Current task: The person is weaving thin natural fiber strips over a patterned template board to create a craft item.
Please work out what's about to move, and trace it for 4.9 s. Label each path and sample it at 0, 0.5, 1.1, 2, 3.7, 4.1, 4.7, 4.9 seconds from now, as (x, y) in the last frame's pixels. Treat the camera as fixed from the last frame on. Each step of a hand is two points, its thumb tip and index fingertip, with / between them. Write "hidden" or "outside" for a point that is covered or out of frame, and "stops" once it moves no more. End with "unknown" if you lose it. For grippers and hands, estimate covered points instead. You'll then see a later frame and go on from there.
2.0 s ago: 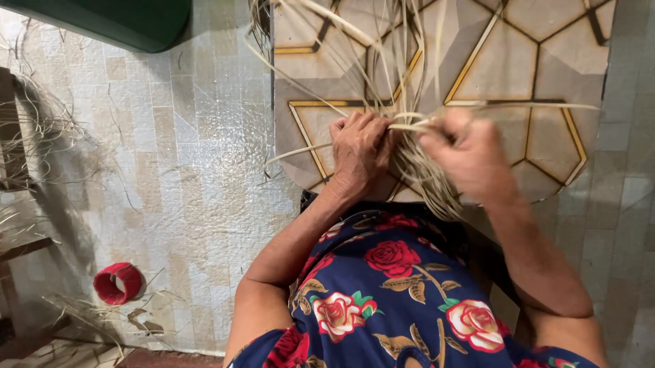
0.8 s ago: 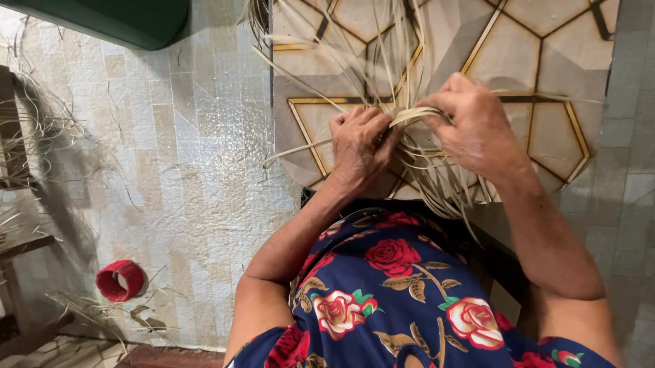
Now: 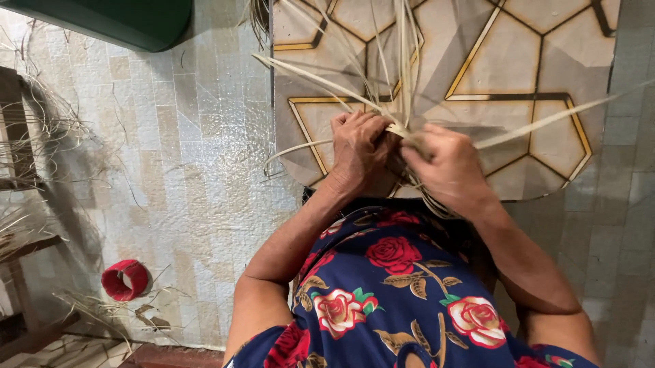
partly woven bunch of fiber strips: (398, 129) (393, 122) (400, 128) (399, 133) (401, 134) (404, 130) (380, 147) (380, 147)
single long pale fiber strip: hidden hidden hidden hidden hidden hidden (483, 51) (559, 32)
left hand: (395, 134)/(393, 127) (398, 124)/(390, 125) (398, 135)/(401, 115) outside unknown
right hand: (409, 152)/(421, 156) (439, 214)/(442, 202) (399, 145)/(406, 116) (406, 148)/(406, 139) (402, 147)/(404, 145) (404, 145)/(406, 144) (451, 62)/(449, 54) (500, 47)/(503, 46)

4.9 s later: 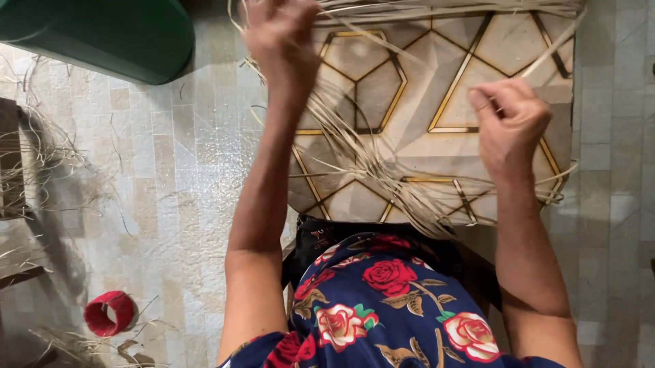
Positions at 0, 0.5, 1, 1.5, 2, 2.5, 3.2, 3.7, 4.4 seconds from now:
single long pale fiber strip: (522, 78) (418, 156) (419, 180) (404, 215) (421, 200) (432, 185) (453, 170) (448, 178) (468, 158)
left hand: (312, 3)/(314, 6) (403, 154)/(413, 149) (415, 175)/(419, 173) (392, 146)/(394, 148) (424, 204)/(417, 211) (405, 200)/(403, 209) (397, 210)/(397, 217) (419, 211)/(411, 219) (415, 238)/(402, 248)
right hand: (474, 89)/(477, 88) (433, 157)/(426, 175) (427, 182)/(424, 205) (419, 276)/(416, 272) (452, 178)/(437, 164) (487, 154)/(477, 157) (431, 184)/(425, 179) (432, 189)/(426, 191) (467, 157)/(466, 155)

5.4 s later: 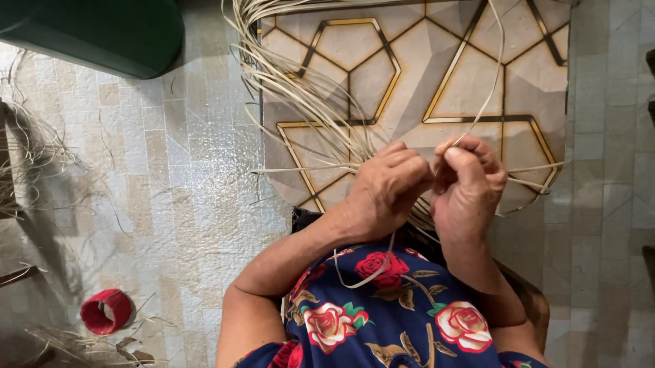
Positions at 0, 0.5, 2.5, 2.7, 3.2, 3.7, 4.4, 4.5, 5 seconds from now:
single long pale fiber strip: (452, 146) (476, 150) (419, 180) (434, 162) (470, 144) (433, 153) (391, 184) (397, 193) (398, 177)
left hand: (432, 178)/(427, 185) (406, 232)/(398, 243) (373, 221)/(365, 223) (395, 208)/(391, 209) (363, 230)/(354, 233) (411, 201)/(404, 203) (327, 79)/(324, 88) (278, 54)/(284, 65) (397, 174)/(393, 169)
right hand: (450, 147)/(445, 150) (490, 129)/(490, 121) unknown

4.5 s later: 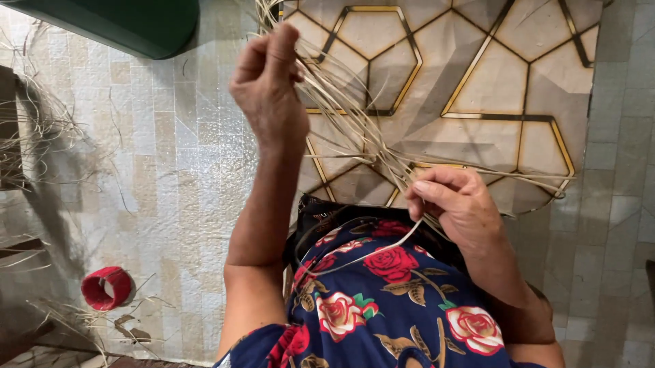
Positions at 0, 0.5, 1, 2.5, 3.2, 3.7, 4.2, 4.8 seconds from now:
single long pale fiber strip: (411, 186) (412, 171) (404, 170) (460, 211) (414, 172) (411, 172) (409, 185) (450, 199)
left hand: (303, 35)/(307, 47) (412, 167)/(408, 162) (400, 164)/(397, 164) (360, 106)/(353, 129) (415, 142)/(404, 157) (412, 142)/(400, 160) (395, 133)/(385, 155) (325, 88)/(320, 113)
right hand: (416, 183)/(413, 185) (415, 169)/(412, 178) (401, 175)/(399, 187) (484, 225)/(482, 223) (417, 174)/(415, 172) (414, 180)/(411, 180) (415, 191)/(413, 197) (464, 181)/(459, 195)

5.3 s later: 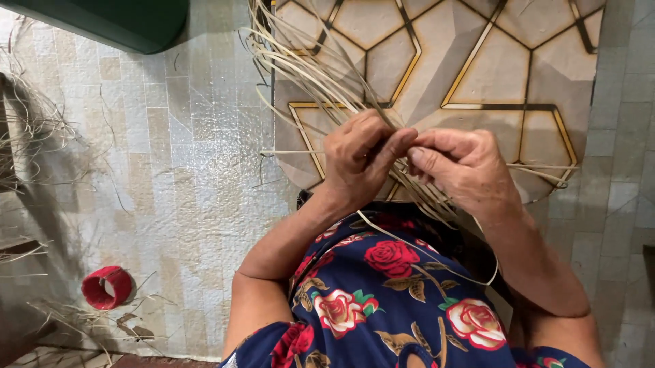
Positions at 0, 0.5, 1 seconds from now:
single long pale fiber strip: (408, 149) (424, 151) (511, 164)
left hand: (415, 132)/(395, 146) (367, 129)/(357, 161) (310, 104)/(311, 115)
right hand: (408, 149)/(405, 147) (443, 152)/(439, 154) (531, 173)/(522, 174)

